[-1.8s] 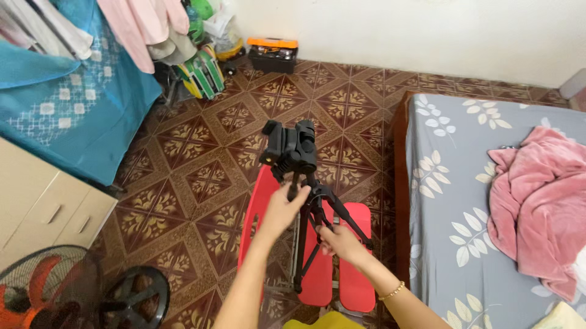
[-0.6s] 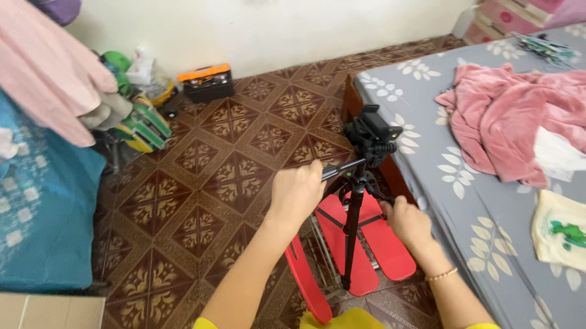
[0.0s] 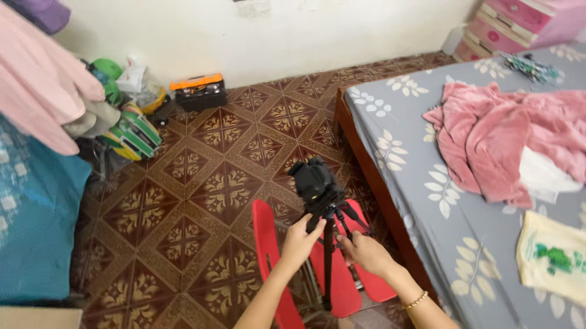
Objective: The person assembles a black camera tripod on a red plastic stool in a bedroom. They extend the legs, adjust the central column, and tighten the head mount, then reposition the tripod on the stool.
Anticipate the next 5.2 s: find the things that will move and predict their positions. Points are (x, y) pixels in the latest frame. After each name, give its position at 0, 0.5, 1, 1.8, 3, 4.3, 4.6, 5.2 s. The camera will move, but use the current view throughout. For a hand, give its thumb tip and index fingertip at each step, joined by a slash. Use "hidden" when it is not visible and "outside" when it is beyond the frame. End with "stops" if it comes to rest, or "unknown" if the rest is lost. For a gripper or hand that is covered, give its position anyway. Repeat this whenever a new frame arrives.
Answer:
black camera tripod: (330, 210) (335, 206) (325, 205) (331, 207) (301, 211) (324, 221) (333, 230) (354, 260)
left hand: (325, 218)/(312, 210) (335, 209)/(316, 205) (292, 223)/(280, 230) (317, 203)/(313, 185) (276, 170)/(272, 164) (309, 200)/(309, 191) (322, 212)/(326, 202) (341, 270)/(346, 259)
right hand: (341, 241)/(354, 248) (331, 235)/(337, 240) (352, 225)/(354, 239) (321, 241)/(328, 251) (322, 229)/(325, 243) (334, 268)/(338, 263) (348, 262)/(347, 256) (359, 259)/(348, 243)

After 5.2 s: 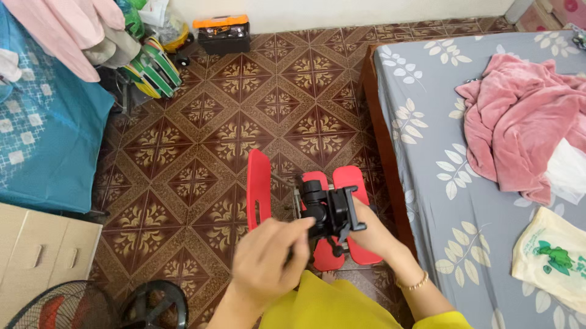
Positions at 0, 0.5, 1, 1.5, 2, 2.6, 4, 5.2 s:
black camera tripod: (326, 222) (323, 215) (329, 195) (326, 193) (325, 189) (312, 196) (363, 220) (327, 178)
left hand: (299, 228)/(304, 219) (231, 198)/(232, 197) (251, 195)/(262, 205) (273, 201)/(283, 202) (298, 200)/(301, 197) (318, 217)/(309, 192) (360, 245)/(345, 237) (328, 195)/(314, 182)
right hand: (339, 223)/(331, 206) (341, 221)/(327, 203) (345, 196)/(335, 181) (348, 197)/(339, 185) (349, 195)/(339, 182) (339, 199)/(328, 182) (393, 237)/(387, 225) (352, 195)/(349, 184)

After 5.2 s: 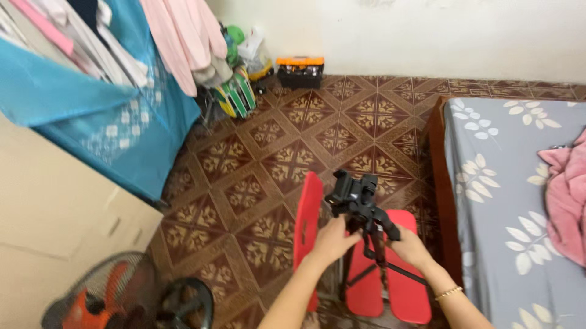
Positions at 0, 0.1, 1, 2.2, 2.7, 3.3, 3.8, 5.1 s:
black camera tripod: (364, 218) (359, 215) (352, 213) (359, 216) (363, 217) (371, 225) (380, 231) (373, 225)
left hand: (361, 233)/(350, 217) (353, 232)/(345, 220) (346, 228)/(338, 214) (339, 229)/(341, 218) (342, 229)/(344, 211) (324, 214)/(325, 207) (336, 215)/(335, 204) (344, 233)/(343, 221)
right hand: (386, 242)/(386, 231) (381, 240)/(382, 232) (376, 239)/(382, 236) (384, 243)/(385, 234) (390, 246)/(389, 236) (395, 251)/(395, 237) (403, 257)/(400, 238) (398, 252)/(399, 241)

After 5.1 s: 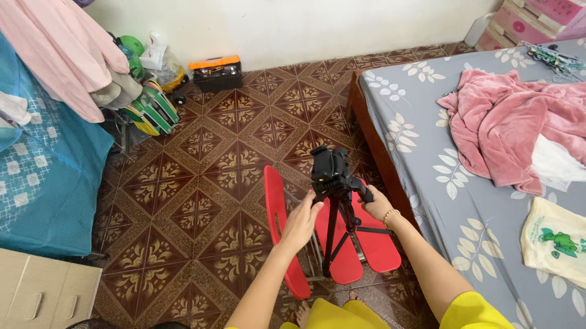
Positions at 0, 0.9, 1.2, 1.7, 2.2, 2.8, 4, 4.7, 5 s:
black camera tripod: (338, 189) (339, 189) (339, 190) (340, 191) (339, 192) (342, 192) (345, 195) (349, 197) (359, 195)
left hand: (320, 203)/(313, 194) (344, 188)/(302, 150) (342, 184)/(306, 147) (351, 194)/(309, 142) (300, 204)/(302, 201) (280, 176)/(278, 166) (343, 162)/(340, 143) (365, 207)/(337, 180) (376, 202)/(344, 179)
right hand: (364, 206)/(361, 197) (362, 206)/(362, 196) (363, 206)/(360, 195) (362, 207)/(361, 197) (363, 208)/(361, 198) (365, 209)/(362, 199) (364, 210)/(361, 206) (364, 214)/(360, 210) (370, 213)/(365, 208)

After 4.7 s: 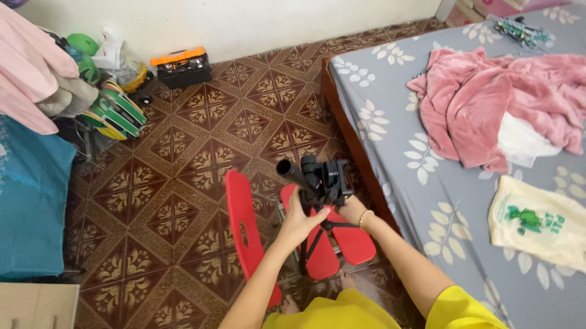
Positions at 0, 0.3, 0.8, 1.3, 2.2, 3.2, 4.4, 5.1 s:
black camera tripod: (317, 196) (327, 194) (332, 191) (325, 191) (314, 195) (317, 189) (308, 183) (303, 185)
left hand: (327, 211)/(300, 183) (338, 205)/(307, 181) (347, 208)/(311, 186) (325, 211)/(309, 191) (309, 229)/(304, 225) (317, 222)/(313, 216) (317, 208)/(326, 217) (290, 213)/(299, 224)
right hand: (336, 210)/(332, 206) (342, 209)/(336, 204) (344, 207)/(340, 200) (341, 205)/(343, 202) (333, 205)/(333, 203) (335, 206)/(331, 199) (330, 197)/(327, 188) (330, 203)/(327, 193)

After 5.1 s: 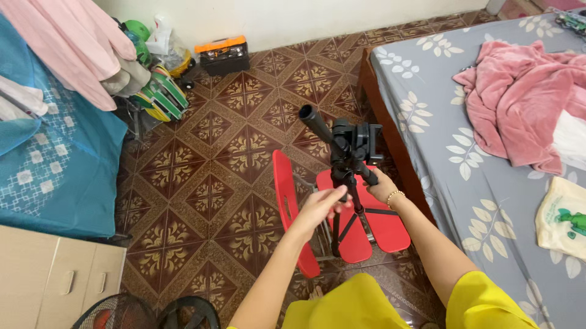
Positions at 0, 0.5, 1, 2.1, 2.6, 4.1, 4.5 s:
black camera tripod: (347, 167) (374, 168) (376, 164) (361, 168) (370, 163) (367, 169) (370, 170)
left hand: (340, 189)/(347, 201) (380, 199)/(380, 207) (413, 196)/(416, 202) (365, 202)/(365, 210) (404, 198)/(405, 206) (380, 212)/(368, 203) (390, 195)/(385, 204)
right hand: (369, 189)/(366, 179) (384, 191)/(381, 181) (383, 190)/(381, 178) (376, 193)/(373, 182) (381, 194)/(376, 182) stops

